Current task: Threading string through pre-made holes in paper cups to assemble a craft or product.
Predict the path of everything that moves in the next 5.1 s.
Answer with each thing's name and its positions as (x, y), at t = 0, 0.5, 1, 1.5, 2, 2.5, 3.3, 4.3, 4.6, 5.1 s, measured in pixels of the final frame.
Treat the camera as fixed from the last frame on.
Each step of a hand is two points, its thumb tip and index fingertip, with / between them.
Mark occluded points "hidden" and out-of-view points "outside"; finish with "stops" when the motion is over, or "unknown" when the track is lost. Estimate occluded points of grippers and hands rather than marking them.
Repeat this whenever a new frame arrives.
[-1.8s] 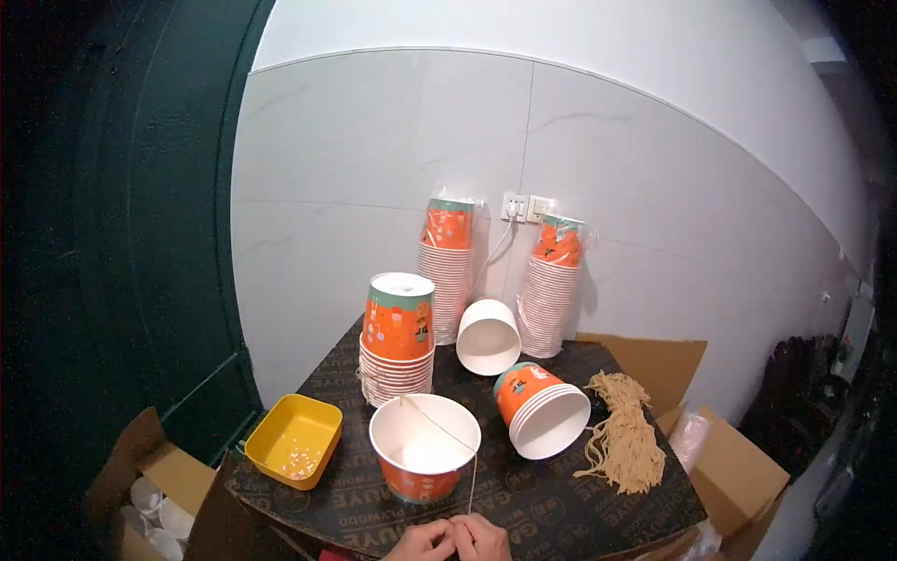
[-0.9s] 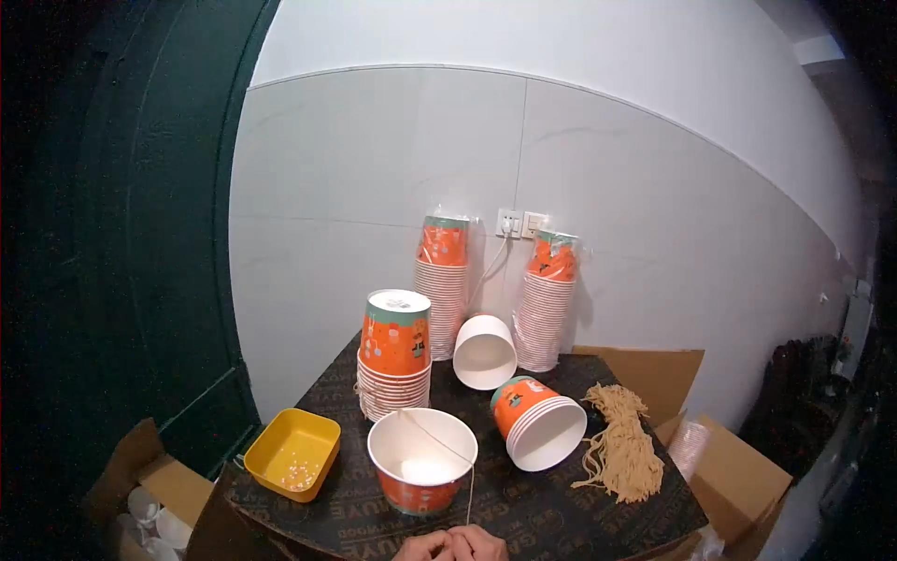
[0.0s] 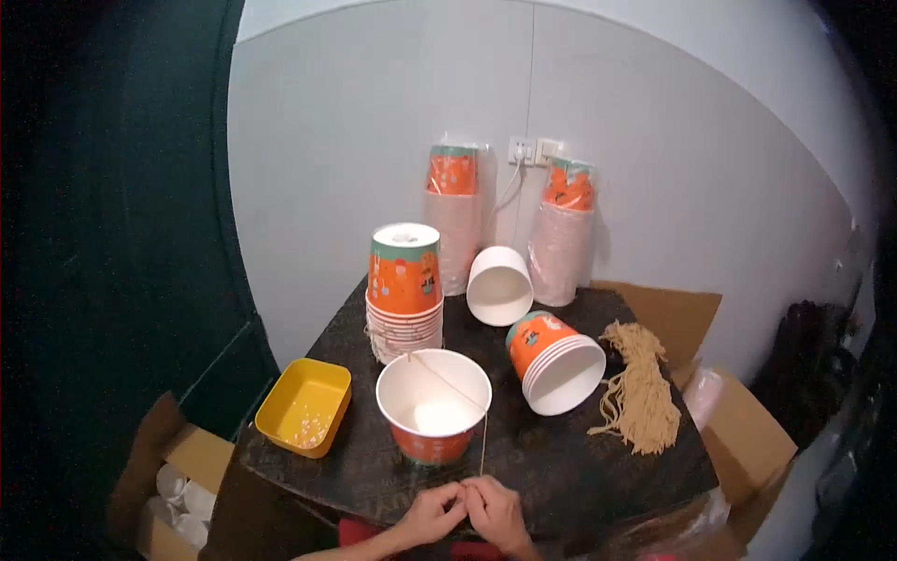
left hand: (468, 504)/(463, 502) (465, 505)/(460, 504) (451, 498)/(449, 503) (448, 481)/(446, 485) (424, 411)/(418, 415) (422, 405)/(416, 411) (431, 405)/(422, 409) (453, 434)/(461, 433) (454, 432)/(454, 434) (455, 420)/(451, 425)
right hand: (470, 488)/(468, 485) (467, 488)/(466, 481) (468, 495)/(470, 487) (468, 480)/(472, 475) (484, 454)/(490, 454) (478, 451)/(483, 453) (475, 445)/(480, 447) (467, 442)/(472, 440) stops

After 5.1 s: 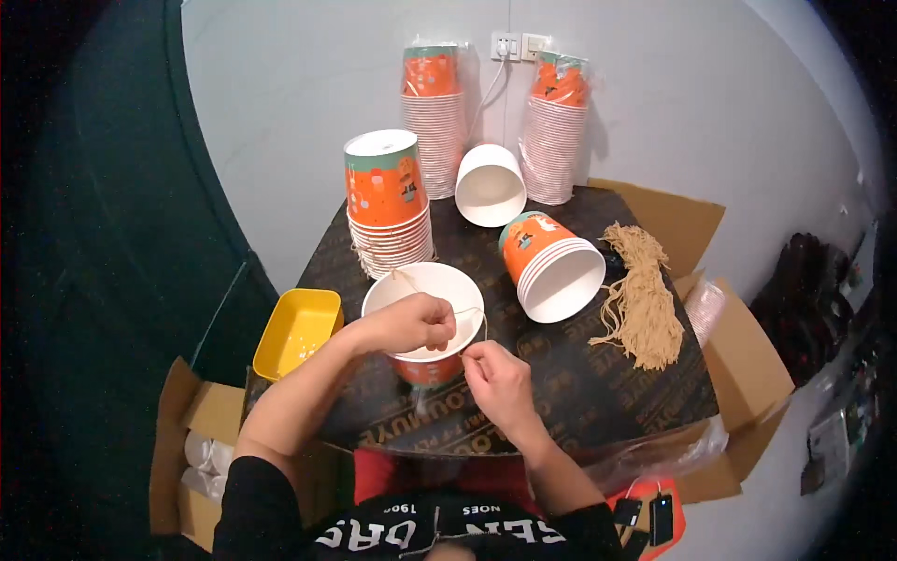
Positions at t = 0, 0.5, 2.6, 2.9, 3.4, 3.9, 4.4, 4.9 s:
piece of tan string: (476, 310) (477, 311) (461, 337) stops
left hand: (449, 335)/(446, 341) (451, 346)/(456, 348) (460, 349)/(455, 350) (462, 349)/(456, 347) (459, 361)/(455, 352) (460, 357)/(452, 347) (459, 353)/(451, 344) (455, 349)/(450, 343)
right hand: (466, 358)/(472, 355) (468, 356)/(475, 353) (482, 340)/(478, 333) (472, 351)/(477, 347) (474, 349)/(474, 344) (467, 352)/(469, 347) (469, 350)/(468, 340) (468, 351)/(474, 347)

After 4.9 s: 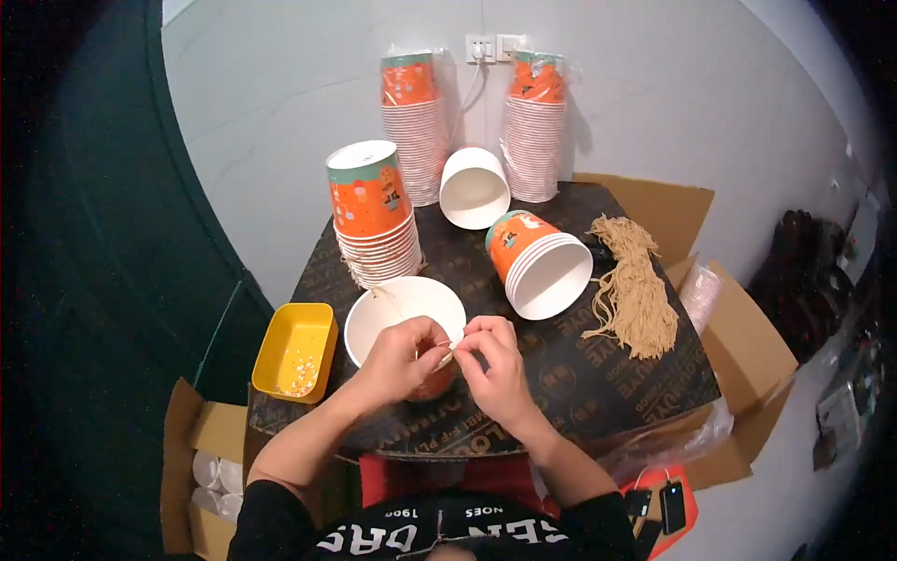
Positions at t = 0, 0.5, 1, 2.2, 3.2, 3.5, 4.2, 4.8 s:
orange paper cup with string handle: (406, 334) (407, 333) (411, 337) (417, 335) (421, 332) (422, 333) (421, 334) (351, 263)
piece of tan string: (447, 344) (435, 347) (443, 346) (445, 333) (445, 331) (455, 324) (484, 354) (376, 282)
left hand: (446, 351)/(441, 346) (433, 335)/(425, 339) (442, 346)/(439, 347) (442, 370)/(436, 366) (444, 370)/(441, 364) (434, 370)/(433, 367) (361, 340)/(357, 358) (321, 292)/(315, 304)
right hand: (459, 353)/(464, 348) (463, 376)/(464, 373) (456, 354)/(450, 351) (456, 367)/(459, 361) (458, 363)/(459, 365) (481, 347)/(483, 352) (533, 330)/(532, 316) (513, 344)/(512, 344)

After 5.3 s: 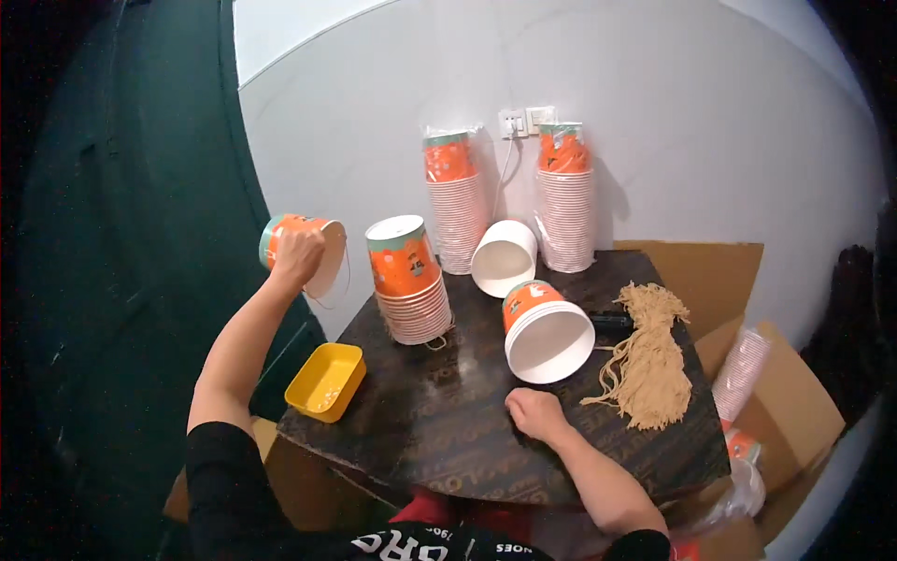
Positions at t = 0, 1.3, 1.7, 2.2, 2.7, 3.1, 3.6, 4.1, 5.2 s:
orange paper cup with string handle: (301, 254) (402, 254) stops
short stack of orange paper cups: (547, 332) (547, 332) (545, 334) (542, 336) (541, 336) (505, 384) (510, 403) (558, 376) (493, 333)
long stack of white-rimmed paper cups: (505, 255) (505, 255) (505, 255) (509, 257) (509, 259) (514, 280) (507, 296) (505, 282) (505, 282)
left hand: (312, 241)/(311, 245) (515, 365)/(496, 349) (492, 313)/(486, 297) (490, 262)/(485, 226) (483, 255)/(497, 236) (482, 284)/(493, 258) (478, 326)/(469, 295) (485, 365)/(484, 357) (460, 350)/(453, 346)
right hand: (510, 402)/(510, 402) (590, 363)/(609, 345) (581, 367)/(595, 350) (573, 371)/(580, 367) (580, 369)/(582, 367) (559, 377)/(561, 372) (553, 396)/(555, 392) (609, 381)/(607, 387) (535, 357)/(548, 355)

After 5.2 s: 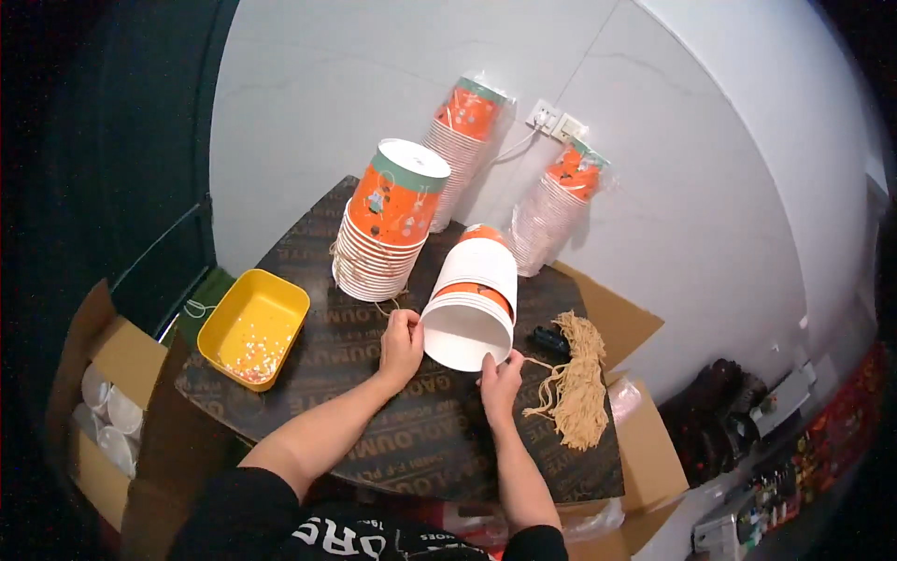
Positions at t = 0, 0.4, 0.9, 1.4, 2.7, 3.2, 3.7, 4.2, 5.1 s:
orange paper cup: (467, 334) (465, 329) (462, 334) (470, 355) (423, 357) stops
piece of tan string: hidden hidden hidden hidden hidden (551, 398) (528, 411) (500, 437) (503, 445)
left hand: (419, 325)/(415, 319) (421, 320)/(414, 319) (417, 318)/(414, 316) (397, 297)/(412, 309) (399, 402)/(424, 394) (388, 397)/(404, 386) (424, 438)/(406, 450) (434, 446)/(417, 457) (443, 450)/(439, 446)
right hand: (490, 355)/(501, 356) (494, 354)/(506, 358) (493, 363)/(497, 366) (518, 364)/(505, 375) (555, 384)/(552, 386) (547, 415)/(548, 416) (484, 436)/(488, 436) (454, 460)/(455, 460) (455, 453)/(452, 440)

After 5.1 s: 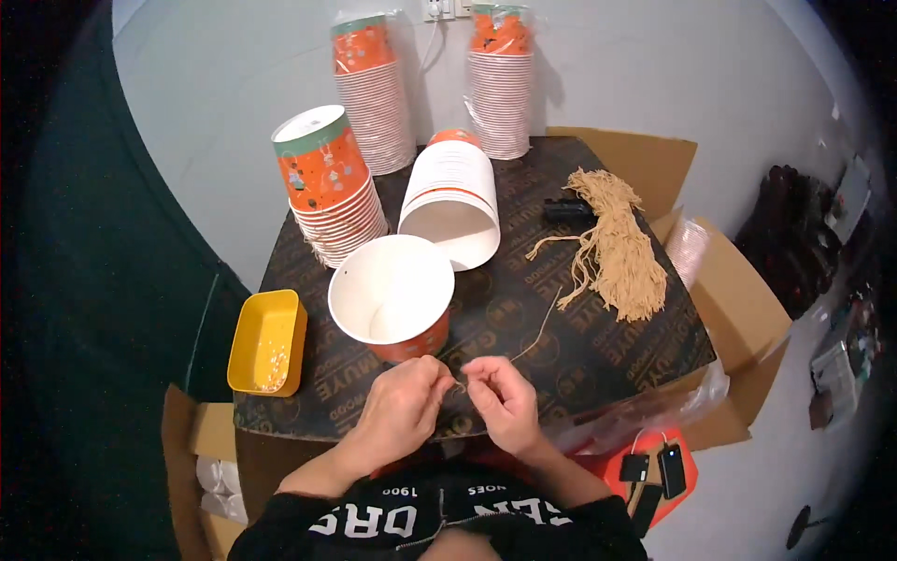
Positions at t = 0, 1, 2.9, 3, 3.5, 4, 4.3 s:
orange paper cup: (394, 297) (398, 306) (398, 317) (396, 320) stops
piece of tan string: (519, 356) (526, 351) (520, 358) (519, 359) (489, 342) (463, 325) (461, 328)
left hand: (446, 385)/(438, 383) (408, 356)/(410, 351) (431, 346)/(427, 345) (429, 336)/(423, 341) (451, 342)/(452, 343) stops
right hand: (469, 384)/(463, 370) (468, 358)/(474, 362) (454, 363)/(458, 360) (456, 367)/(458, 362) (488, 340)/(480, 333) (479, 334)/(468, 323) (468, 340)/(462, 329)

